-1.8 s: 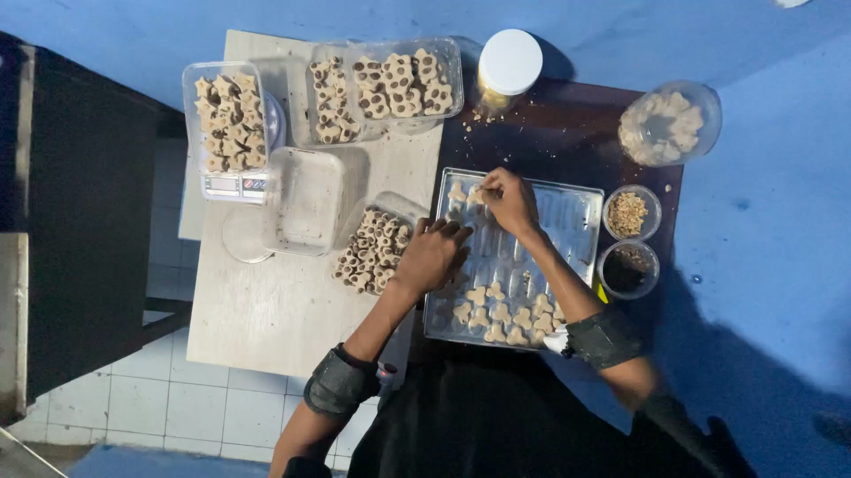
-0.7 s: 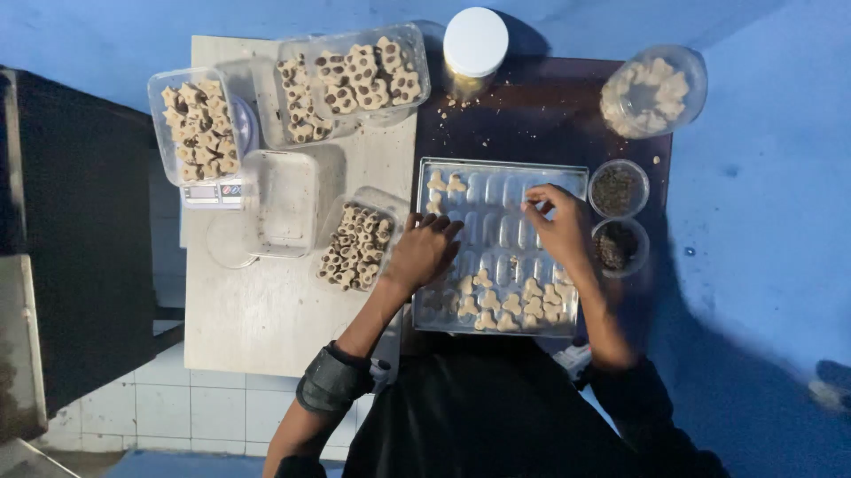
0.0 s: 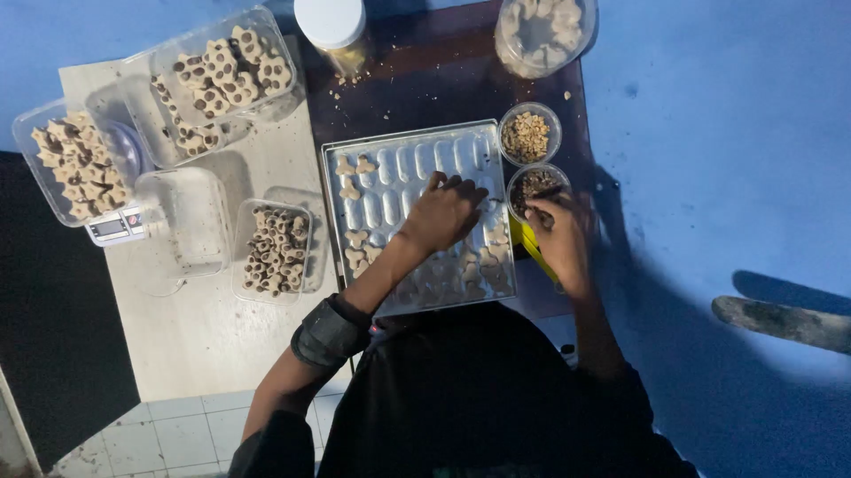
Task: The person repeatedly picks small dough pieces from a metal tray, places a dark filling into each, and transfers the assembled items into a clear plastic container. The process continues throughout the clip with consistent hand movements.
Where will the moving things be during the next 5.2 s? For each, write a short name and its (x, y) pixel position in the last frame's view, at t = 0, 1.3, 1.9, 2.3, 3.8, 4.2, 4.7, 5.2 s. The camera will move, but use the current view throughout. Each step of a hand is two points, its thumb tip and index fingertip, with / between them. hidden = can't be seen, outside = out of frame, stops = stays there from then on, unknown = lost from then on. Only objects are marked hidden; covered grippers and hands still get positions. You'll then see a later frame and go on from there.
dark chocolate chip: hidden hidden (486, 192) (387, 177) (360, 170) stops
left hand: (476, 215)/(484, 193) (450, 222)/(453, 200) (387, 220)/(386, 197) (371, 222)/(370, 201) (357, 215)/(357, 190) (354, 213)/(353, 188) stops
right hand: (527, 213)/(529, 203) (528, 211)/(531, 201) (485, 199)/(485, 190) (392, 182)/(385, 173) (361, 175)/(362, 167) (360, 173)/(357, 159) stops

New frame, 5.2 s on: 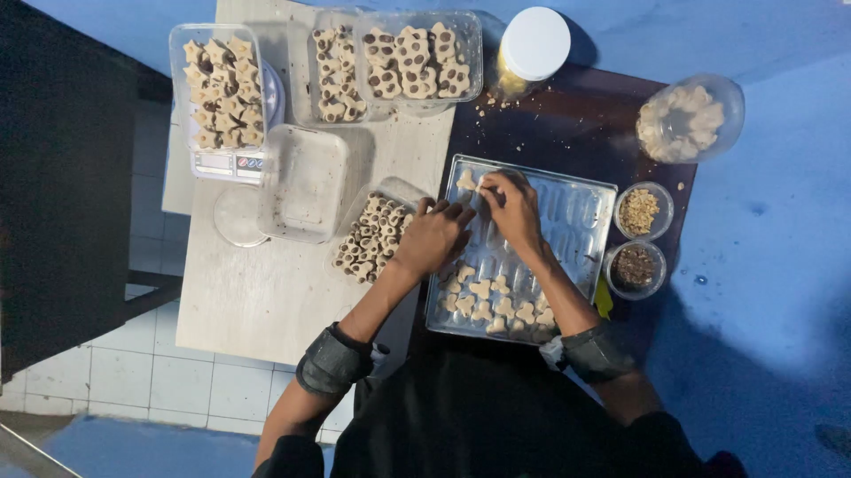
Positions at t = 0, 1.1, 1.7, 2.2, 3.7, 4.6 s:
left hand: (467, 234)/(471, 213) (495, 249)/(505, 228) (538, 263)/(547, 244) (542, 262)/(549, 243) (544, 265)/(548, 248) (495, 239)/(499, 220)
right hand: (481, 190)/(486, 178) (552, 242)/(555, 228) (625, 277)/(629, 265) (633, 282)/(631, 270) (648, 255)/(655, 250) (570, 223)/(569, 215)

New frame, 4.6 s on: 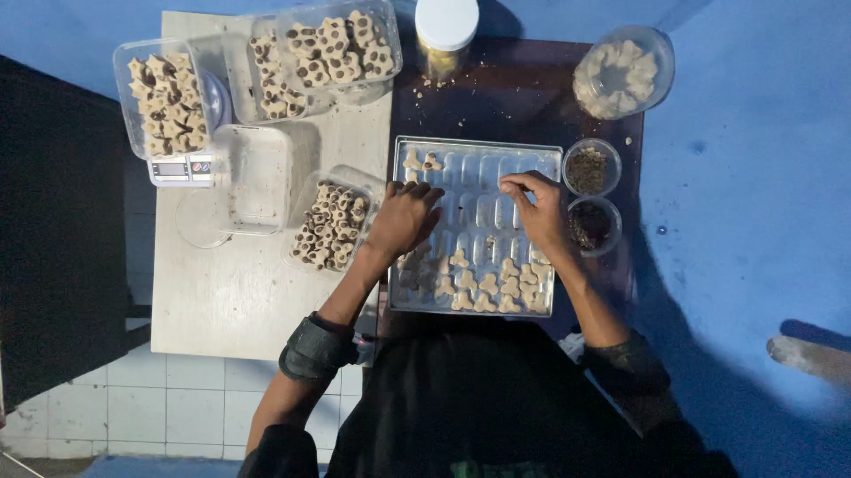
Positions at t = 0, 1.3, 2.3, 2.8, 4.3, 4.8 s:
three-lobed dough piece: (432, 162) (432, 162) (431, 159) (431, 161) (433, 181) (438, 184)
left hand: (438, 213)/(441, 194) (427, 209)/(430, 190) (425, 212)/(427, 192) (424, 215)/(426, 193) (423, 230)/(425, 206) (418, 226)/(419, 206)
right hand: (503, 186)/(502, 178) (435, 166)/(436, 158) (439, 170)/(423, 147) (451, 171)/(428, 152) (445, 190)/(434, 173) (446, 192)/(444, 182)

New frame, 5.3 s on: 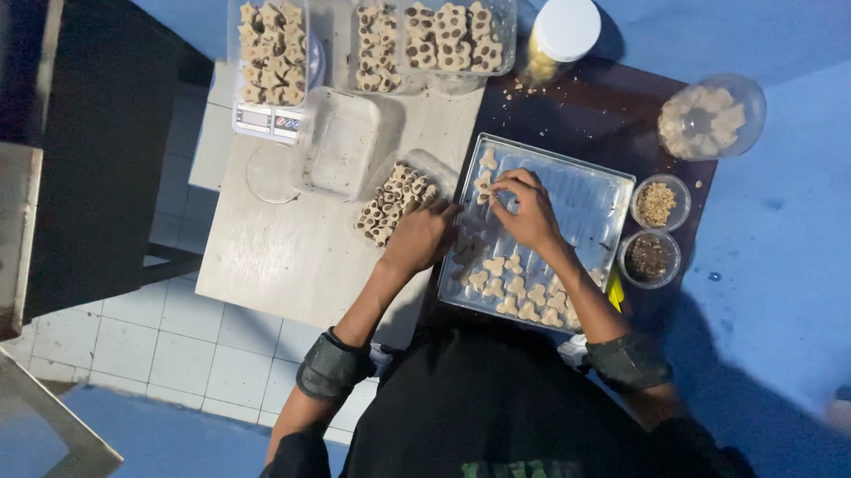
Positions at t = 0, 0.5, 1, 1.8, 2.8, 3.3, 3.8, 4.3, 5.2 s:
three-lobed dough piece: (487, 193) (413, 191) (382, 193) hidden hidden hidden hidden hidden hidden
three-lobed dough piece: (481, 182) (481, 182) (481, 182) hidden (538, 251) (581, 263) stops
left hand: (454, 233)/(460, 207) (359, 218)/(358, 194) (355, 237)/(351, 207) (391, 236)/(398, 202) (504, 250)/(510, 232) (549, 265)/(555, 250) (547, 265)/(555, 246) (549, 263)/(555, 245) (555, 264)/(558, 249)
right hand: (493, 202)/(493, 190) (424, 201)/(421, 187) (389, 195)/(382, 184) (459, 203)/(457, 187) (537, 266)/(538, 244) (654, 278)/(660, 268) (638, 270)/(644, 263) (643, 274)/(645, 265) (655, 264)/(656, 251)

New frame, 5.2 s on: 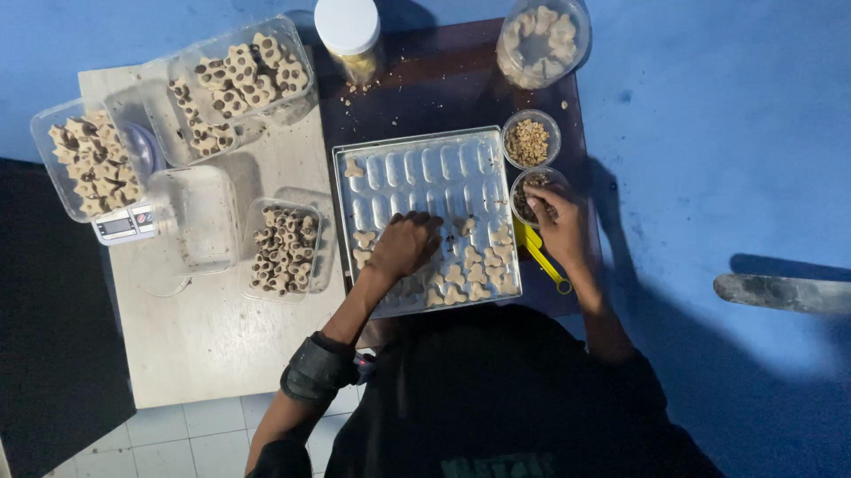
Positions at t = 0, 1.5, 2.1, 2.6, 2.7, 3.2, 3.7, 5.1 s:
left hand: (438, 238)/(438, 222) (429, 244)/(430, 225) (428, 244)/(430, 225) (429, 242)/(429, 223) (428, 242)/(429, 223) (429, 243)/(429, 224) (444, 235)/(445, 215) (456, 234)/(456, 219)
right hand: (530, 200)/(527, 187) (479, 220)/(472, 210) (463, 226)/(459, 217) (459, 224)/(462, 218) (460, 224)/(462, 218) (461, 230)/(458, 221) (534, 206)/(531, 195) (547, 193)/(549, 175)

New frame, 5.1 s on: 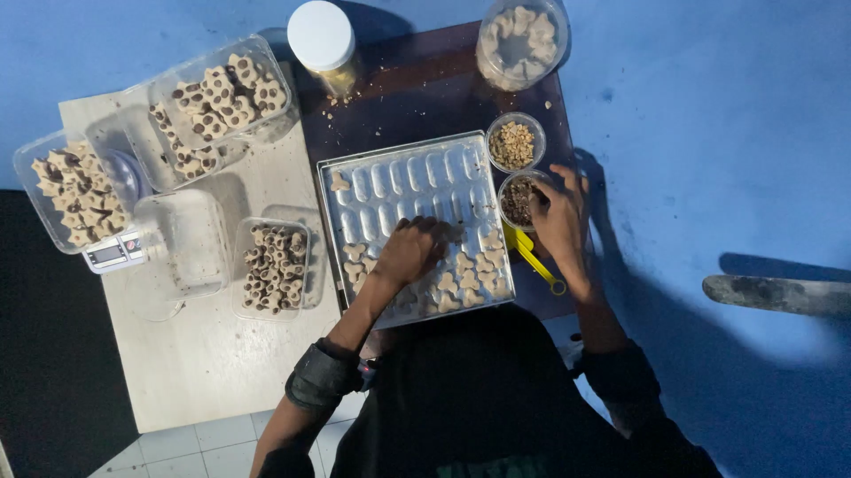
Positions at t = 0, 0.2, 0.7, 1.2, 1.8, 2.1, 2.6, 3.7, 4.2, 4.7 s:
left hand: (444, 244)/(444, 229) (443, 245)/(443, 229) (437, 244)/(437, 224) (428, 243)/(429, 225) (424, 245)/(425, 229) (423, 247)/(425, 229) (423, 247)/(425, 230) (425, 237)/(426, 221) stops
right hand: (533, 198)/(533, 180) (531, 197)/(534, 184) (527, 193)/(530, 189) (477, 225)/(474, 220) (466, 234)/(454, 224) (465, 232)/(455, 221) (462, 235)/(458, 229) (519, 211)/(519, 192) (521, 195)/(524, 190) (520, 193)/(522, 184)

